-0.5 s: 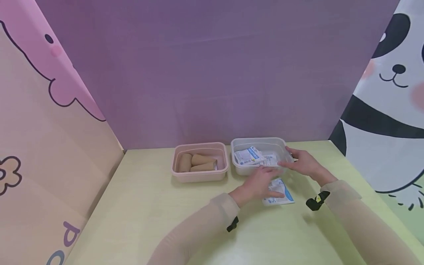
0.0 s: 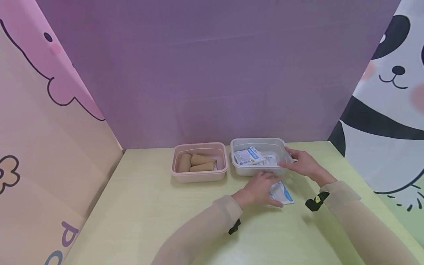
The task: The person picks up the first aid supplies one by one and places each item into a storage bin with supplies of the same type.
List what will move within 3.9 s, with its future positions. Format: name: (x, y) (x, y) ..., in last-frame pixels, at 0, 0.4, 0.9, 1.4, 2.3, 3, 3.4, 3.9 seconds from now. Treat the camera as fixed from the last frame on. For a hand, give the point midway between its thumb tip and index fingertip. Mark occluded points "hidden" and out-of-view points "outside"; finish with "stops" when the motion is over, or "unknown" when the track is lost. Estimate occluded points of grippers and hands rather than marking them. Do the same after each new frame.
white and blue first aid packet: (280, 194) (280, 193) (281, 195) (261, 174) (244, 146) (250, 144) (253, 143) (254, 142)
left hand: (287, 189) (287, 196) (284, 195) (266, 176) (250, 148) (255, 144) (258, 144) (259, 143)

